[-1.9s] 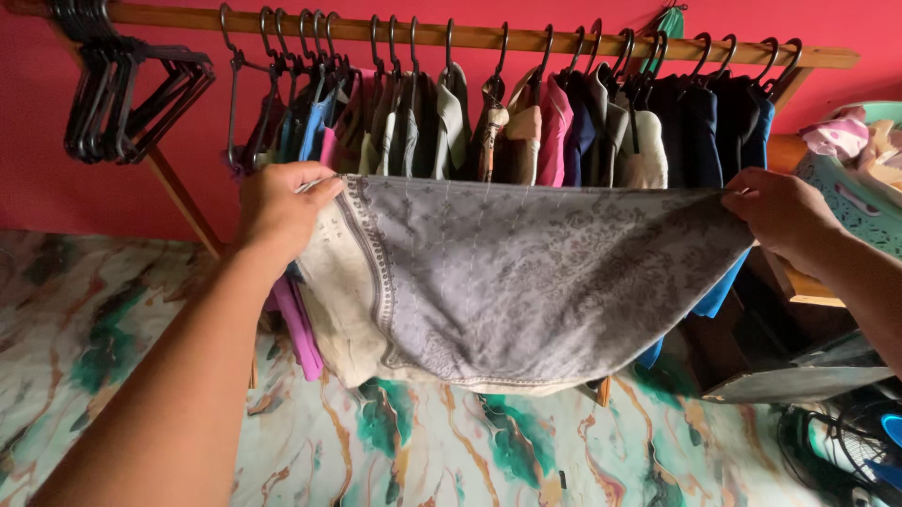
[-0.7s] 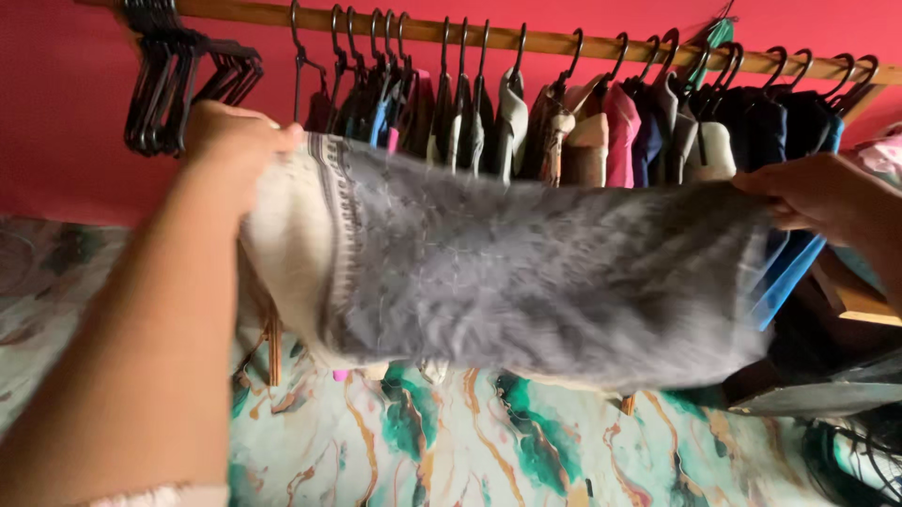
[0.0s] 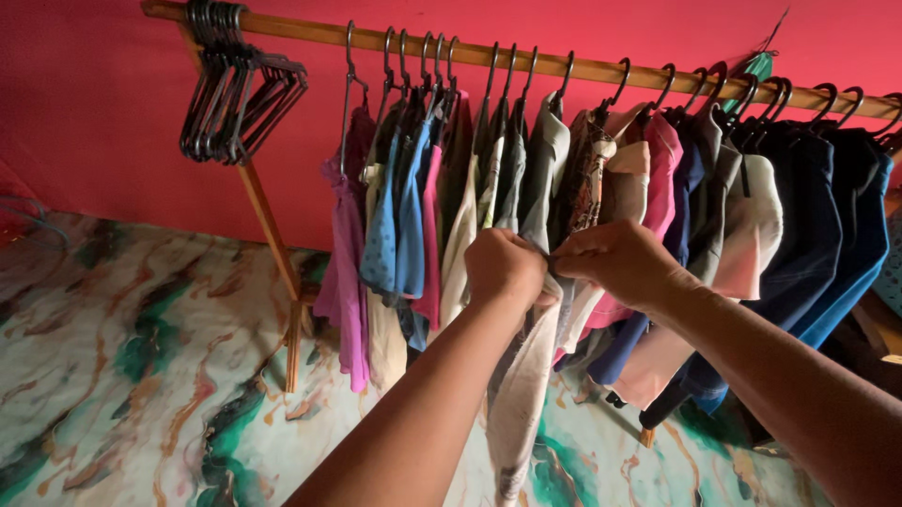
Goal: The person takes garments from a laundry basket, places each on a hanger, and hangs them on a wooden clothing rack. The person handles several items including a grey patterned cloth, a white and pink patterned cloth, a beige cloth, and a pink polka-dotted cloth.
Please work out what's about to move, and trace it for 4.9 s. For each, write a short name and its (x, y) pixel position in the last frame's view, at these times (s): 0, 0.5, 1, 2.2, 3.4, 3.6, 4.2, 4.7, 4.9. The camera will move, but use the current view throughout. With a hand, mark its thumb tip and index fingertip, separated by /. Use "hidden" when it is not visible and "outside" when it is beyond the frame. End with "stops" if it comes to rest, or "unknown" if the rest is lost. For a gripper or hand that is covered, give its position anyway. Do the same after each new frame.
grey patterned cloth: (524, 373) (489, 364) (439, 318) (356, 241) (302, 223) (290, 216) (297, 222) (343, 222) (355, 220)
left hand: (528, 244)/(537, 259) (491, 245)/(494, 243) (448, 246)/(445, 240) (304, 175)/(305, 172) (235, 180)/(250, 160) (236, 142)/(242, 139) (242, 128)/(240, 137) (250, 124)/(257, 136) (258, 156)/(249, 130)
right hand: (559, 271)/(554, 265) (508, 290)/(518, 261) (485, 225)/(477, 212) (446, 151)/(444, 154) (399, 182)/(405, 172) (378, 189)/(389, 176) (358, 157)/(357, 172) (381, 181)/(389, 183) (394, 185)/(400, 189)

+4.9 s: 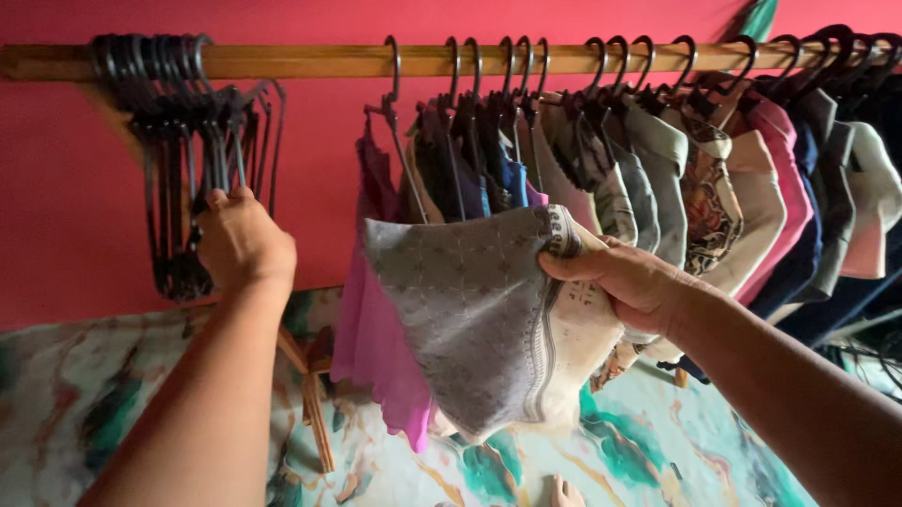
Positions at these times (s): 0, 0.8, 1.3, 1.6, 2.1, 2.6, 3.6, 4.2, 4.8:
grey patterned cloth: (490, 313) (501, 310) (498, 320) (490, 322) (465, 280) (491, 338) (501, 330) (341, 336) (404, 312)
black plastic hanger: (242, 148) (232, 145) (275, 159) (306, 188) (479, 235) (460, 240) (428, 170) (469, 156) (357, 155)
left hand: (271, 239)/(245, 206) (246, 231)/(221, 200) (276, 197)/(263, 216) (303, 267)/(290, 282) (520, 294)/(504, 297) (431, 295)/(421, 275) (513, 278)/(509, 235) (271, 193)/(271, 212) (319, 201)/(329, 201)
right hand: (546, 262)/(531, 256) (559, 264)/(543, 259) (542, 257)/(528, 255) (528, 250)/(520, 241) (511, 257)/(477, 238) (500, 252)/(485, 253) (544, 180)/(526, 191) (518, 185)/(494, 157) (458, 234)/(451, 205)

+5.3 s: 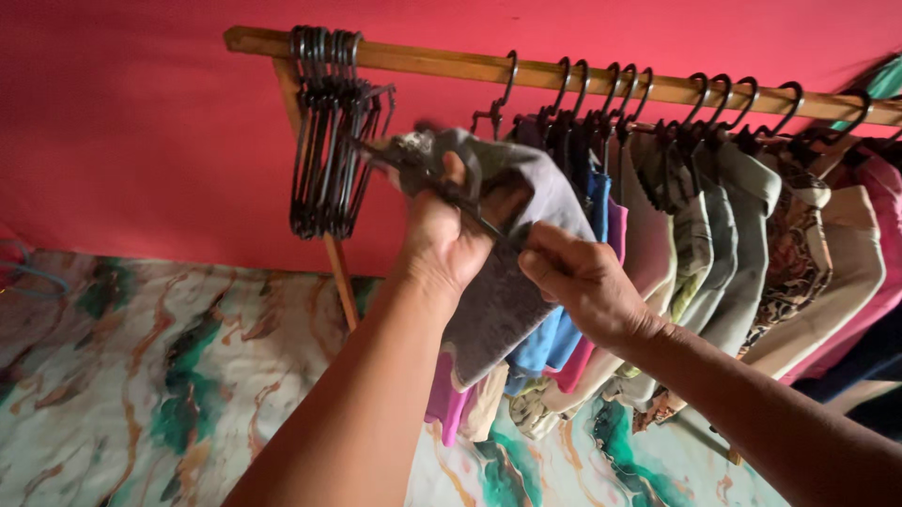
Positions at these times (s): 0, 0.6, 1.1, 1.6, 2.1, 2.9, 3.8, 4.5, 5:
grey patterned cloth: (514, 261) (501, 319) (497, 296) (514, 295) (521, 263) (506, 271) (539, 276) (562, 280) (543, 239)
black plastic hanger: (458, 197) (512, 188) (537, 168) (552, 148) (542, 113) (551, 112) (566, 116) (571, 106) (585, 59)
left hand: (449, 157)/(479, 159) (485, 272)/(482, 251) (475, 227)/(480, 202) (450, 209)/(460, 189) (439, 149)/(435, 131) (421, 126)/(411, 113) (545, 186)/(543, 170) (577, 170)/(565, 164) (430, 86)/(441, 94)
right hand: (523, 258)/(535, 270) (594, 240)/(603, 245) (619, 287)/(618, 261) (643, 257)/(678, 244) (638, 210)/(658, 202) (654, 222)/(657, 207) (664, 196)/(683, 215) (709, 133)/(731, 200) (725, 107)/(729, 175)

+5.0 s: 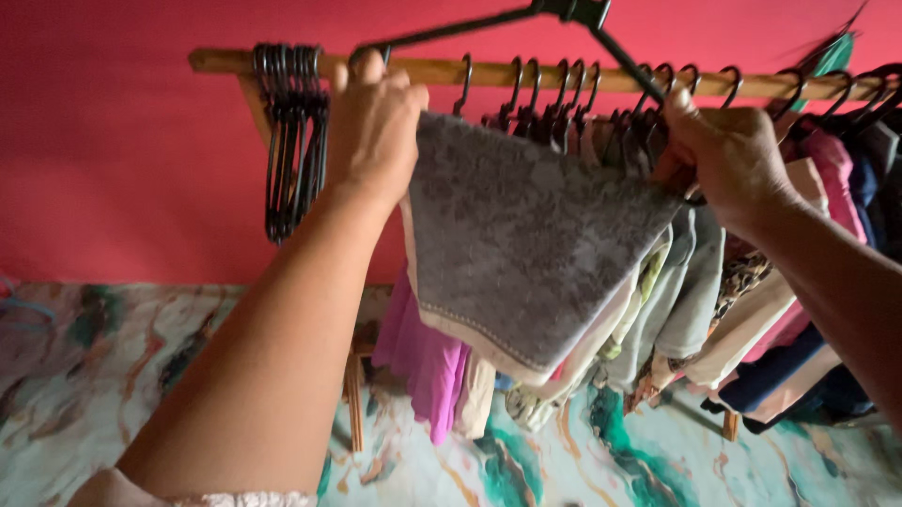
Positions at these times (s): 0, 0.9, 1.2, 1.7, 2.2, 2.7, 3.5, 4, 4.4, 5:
grey patterned cloth: (521, 239) (485, 253) (475, 254) (463, 249) (468, 245) (457, 243) (466, 265) (453, 309) (430, 237) (470, 188)
black plastic hanger: (543, 70) (467, 101) (471, 112) (469, 94) (423, 98) (474, 83) (472, 122) (448, 147) (439, 142) (505, 156)
purple garment on hanger: (423, 359) (423, 359) (423, 359) (423, 359) (423, 359) (423, 359) (423, 359) (423, 359) (423, 359) (483, 207)
blue top on hanger: (551, 275) (551, 275) (551, 275) (551, 275) (551, 275) (551, 275) (551, 275) (551, 275) (551, 275) (546, 218)
dark pink top on hanger: (575, 306) (575, 306) (575, 306) (575, 306) (575, 306) (575, 306) (575, 306) (575, 306) (575, 306) (555, 196)
bunch of pale shirts on hangers: (662, 289) (662, 289) (662, 289) (662, 289) (662, 289) (662, 289) (662, 289) (662, 289) (662, 289) (640, 228)
left hand: (404, 104)/(414, 111) (433, 173)/(450, 165) (429, 158)/(433, 160) (524, 201)/(530, 180) (530, 147)/(528, 132) (399, 145)/(406, 138) (527, 184)/(537, 182) (451, 166)/(446, 176) (423, 182)/(420, 164) (508, 211)/(498, 189)
right hand: (673, 106)/(684, 167) (586, 114)/(616, 172) (583, 127)/(611, 183) (589, 109)/(615, 168) (559, 118)/(576, 169) (564, 134)/(571, 164) (576, 154)/(568, 205) (512, 256)/(507, 254) (579, 234)/(582, 227) (641, 228)/(648, 185)

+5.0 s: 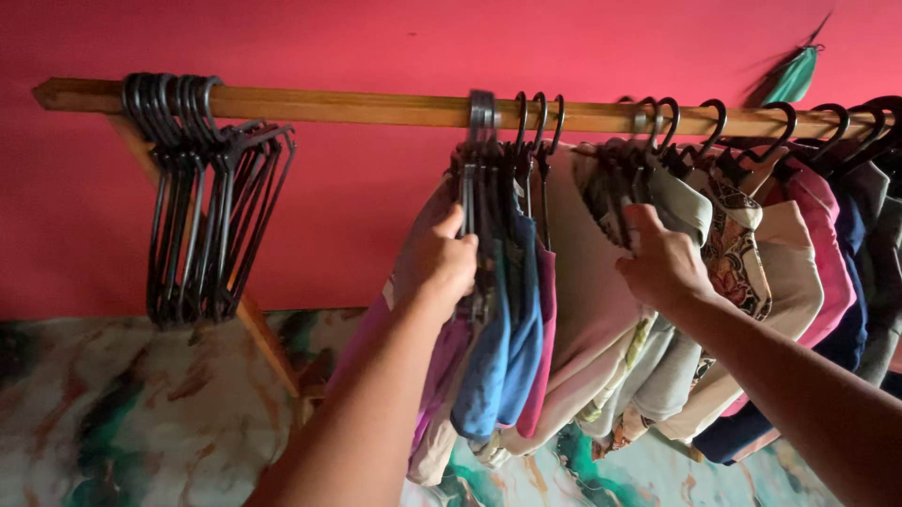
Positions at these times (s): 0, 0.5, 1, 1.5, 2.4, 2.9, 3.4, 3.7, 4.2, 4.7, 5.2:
grey patterned cloth: (420, 246) (486, 237) (452, 339) (437, 319) (403, 270) (403, 270) (403, 270) (403, 270) (403, 270) (403, 270) hidden
black plastic hanger: (468, 190) (542, 184) (444, 184) (382, 175) (411, 198) (411, 198) (411, 198) (411, 198) (411, 198) (411, 198) hidden
purple garment on hanger: (430, 345) (499, 328) (479, 322) (479, 322) (454, 338) (434, 277) (454, 260) (450, 362) (450, 362) (450, 362) hidden
blue top on hanger: (523, 317) (592, 311) (577, 305) (585, 290) (599, 314) (605, 335) (605, 335) (605, 335) (605, 335) (605, 335) hidden
dark pink top on hanger: (543, 331) (606, 324) (591, 352) (625, 289) (650, 307) (650, 307) (650, 307) (650, 307) (650, 307) (650, 307) hidden
bunch of pale shirts on hangers: (634, 296) (695, 308) (676, 279) (687, 307) (692, 359) stops
left hand: (472, 244)/(460, 214) (546, 236)/(532, 202) (444, 236)/(432, 199) (376, 214)/(350, 181) (492, 248)/(480, 257) (497, 248)/(465, 209) (498, 288)/(490, 261) (507, 351)/(504, 333) (552, 376)/(558, 371) outside outside
right hand: (623, 264)/(632, 214) (688, 256)/(708, 213) (569, 250)/(575, 260) (628, 232)/(643, 247) (576, 263)/(582, 271) (544, 280)/(559, 278) (578, 316)/(593, 331) (589, 401)/(593, 402) (615, 426)/(616, 436) outside outside

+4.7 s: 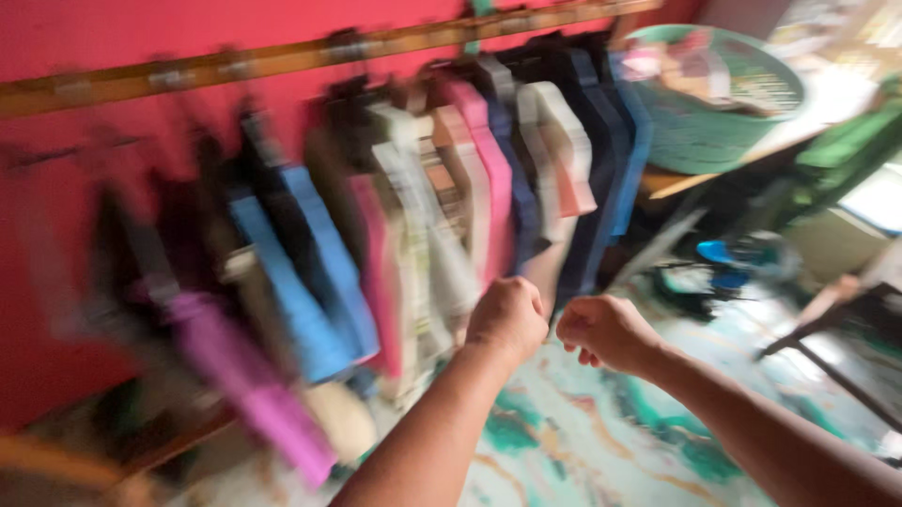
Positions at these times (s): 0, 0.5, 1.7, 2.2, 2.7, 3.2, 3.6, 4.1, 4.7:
white and pink patterned cloth: (700, 70) (700, 70) (700, 70) (700, 70) (698, 100) (694, 102) (748, 79) (757, 97) (735, 132)
left hand: (533, 312)/(541, 314) (718, 294)/(726, 298) (701, 147)/(701, 125) (695, 155)/(689, 135) (690, 152)/(694, 121) (691, 154)/(697, 118) (691, 158)/(694, 122) (718, 95)/(723, 108) (712, 169)/(695, 154)
right hand: (563, 327)/(564, 340) (754, 317)/(754, 305) (734, 140)/(745, 131) (712, 150)/(707, 151) (699, 129)/(704, 108) (683, 151)/(678, 144) (728, 94)/(731, 89) (747, 113)/(737, 109) (757, 89)/(717, 98)

